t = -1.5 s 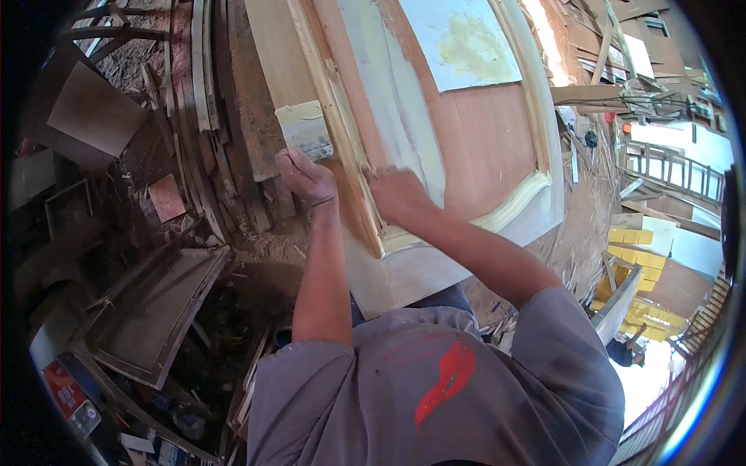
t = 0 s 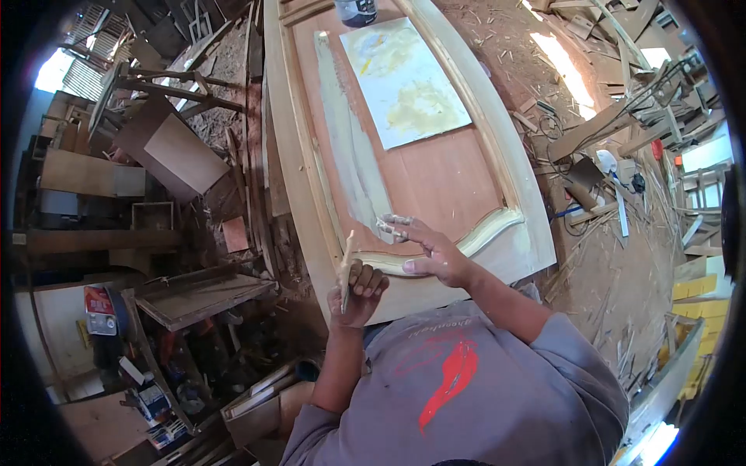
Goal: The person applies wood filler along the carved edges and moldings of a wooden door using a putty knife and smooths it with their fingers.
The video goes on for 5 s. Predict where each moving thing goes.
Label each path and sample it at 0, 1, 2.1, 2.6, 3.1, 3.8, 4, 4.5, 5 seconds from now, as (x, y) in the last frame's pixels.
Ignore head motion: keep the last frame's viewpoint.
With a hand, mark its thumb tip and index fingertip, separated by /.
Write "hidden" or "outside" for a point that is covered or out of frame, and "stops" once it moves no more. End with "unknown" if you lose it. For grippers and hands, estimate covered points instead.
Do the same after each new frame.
metal putty knife: (346, 266) (503, 236) (538, 173) (553, 165) (528, 153) (527, 143) (539, 171) (560, 201) (561, 241)
left hand: (345, 272)/(351, 281) (467, 252)/(470, 267) (467, 169)/(456, 166) (465, 169)/(453, 165) stops
right hand: (405, 270)/(387, 225) (511, 246)/(505, 223) (538, 186)/(539, 175) (561, 160)/(553, 163) (528, 147)/(525, 151) (535, 144)/(533, 147) (549, 173)/(546, 177) (561, 200)/(557, 195) (560, 243)/(558, 234)

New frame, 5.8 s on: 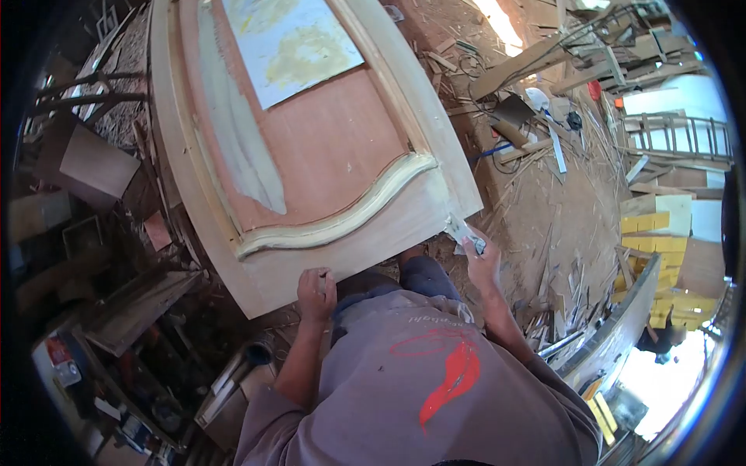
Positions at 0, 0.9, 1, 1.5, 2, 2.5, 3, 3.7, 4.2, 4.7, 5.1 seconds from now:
metal putty knife: (463, 233) (392, 235) (387, 237) (402, 223) (412, 212) (425, 208) (340, 177) (321, 126) stops
left hand: (330, 275)/(327, 271) (401, 251)/(404, 253) (400, 254)/(398, 252) (409, 247)/(401, 239) (412, 236)/(404, 235) (427, 240)/(422, 232) (333, 194)/(330, 201) (310, 135)/(306, 135) stops
right hand: (465, 239)/(465, 228) (400, 241)/(402, 220) (403, 238)/(408, 214) (412, 229)/(418, 206) (416, 230)/(422, 204) (433, 220)/(422, 197) (460, 201)/(456, 172) (412, 173)/(416, 155) (402, 177)/(417, 168) (378, 202)/(390, 179) (401, 178)/(414, 157)

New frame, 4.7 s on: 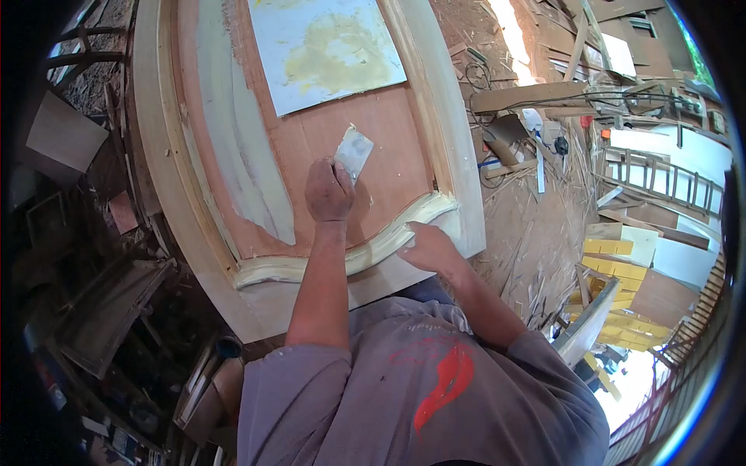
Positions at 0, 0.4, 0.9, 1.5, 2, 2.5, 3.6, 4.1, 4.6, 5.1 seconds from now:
right hand: (403, 249)/(414, 221) (427, 224)/(439, 199) (414, 239)/(427, 208) (414, 238)/(430, 205) (424, 225)/(440, 198) (390, 263)/(403, 227) (386, 269)/(400, 233) (420, 226)/(439, 196) (414, 237)/(432, 203) (401, 249)/(408, 217)

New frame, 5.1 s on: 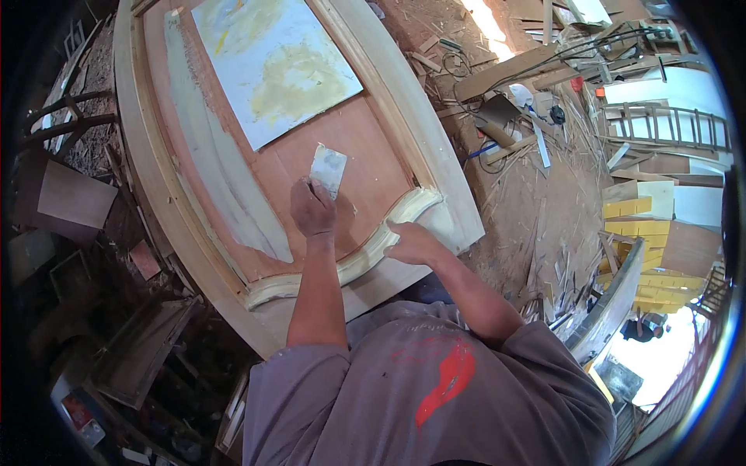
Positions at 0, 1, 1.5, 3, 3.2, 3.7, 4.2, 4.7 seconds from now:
metal putty knife: (328, 170) (328, 171) (328, 171) (328, 172) (328, 174) (328, 173) (328, 174) (313, 182)
left hand: (317, 180)/(312, 181) (315, 180)/(310, 180) (317, 180)/(312, 180) (317, 181)/(312, 180) (317, 181)/(311, 180) (317, 182)/(312, 181) (318, 180)/(311, 180) (297, 192)/(297, 192)
right hand: (389, 249)/(393, 218) (391, 248)/(400, 211) (390, 246)/(398, 212) (383, 252)/(397, 222) (376, 256)/(391, 228) (371, 256)/(386, 232) (346, 286)/(347, 273) (409, 270)/(416, 235)

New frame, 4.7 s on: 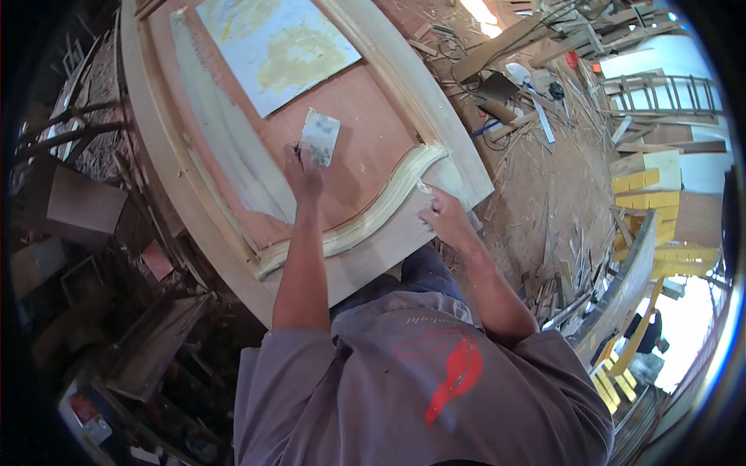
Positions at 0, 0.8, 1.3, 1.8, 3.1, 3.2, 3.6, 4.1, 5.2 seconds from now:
metal putty knife: (319, 137) (326, 257) (407, 158) (470, 74) (438, 140) (419, 175) (322, 286) (289, 303) (251, 305)
left hand: (304, 147)/(305, 149) (327, 277)/(322, 274) (379, 249)/(373, 250) (441, 230)/(436, 232) (467, 273)/(459, 278) (461, 294)/(455, 300) (428, 360)/(426, 362) (368, 380)/(366, 381) (213, 358)/(210, 358)
right hand: (420, 215)/(424, 183) (363, 271)/(367, 219) (432, 165)/(425, 115) (482, 78)/(467, 56) (437, 129)/(362, 115) (415, 165)/(340, 156) (305, 286)/(272, 266) (268, 297)/(256, 276) (240, 292)/(247, 257)

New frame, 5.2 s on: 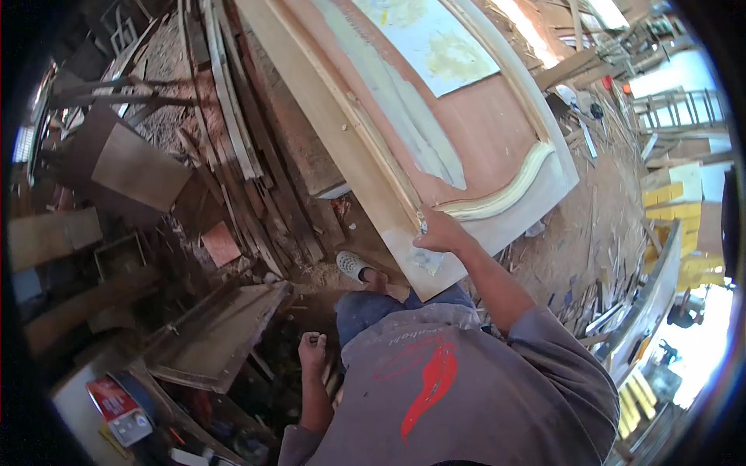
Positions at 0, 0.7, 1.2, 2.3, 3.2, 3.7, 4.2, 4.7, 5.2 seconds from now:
metal putty knife: (427, 256) (436, 263) (418, 251) (408, 247) (397, 246) (398, 229) (394, 254) (394, 240) (384, 241)
left hand: (324, 337)/(318, 337) (315, 287)/(307, 285) (294, 271)/(286, 271) (305, 117)/(301, 112) (343, 89)/(333, 71) stops
right hand: (420, 242)/(424, 210) (437, 247)/(434, 219) (425, 235)/(422, 219) (420, 231)/(428, 216) (407, 232)/(420, 228) (408, 217)/(415, 205) (399, 241)/(421, 217) (406, 231)/(419, 218) (393, 234)/(416, 215)

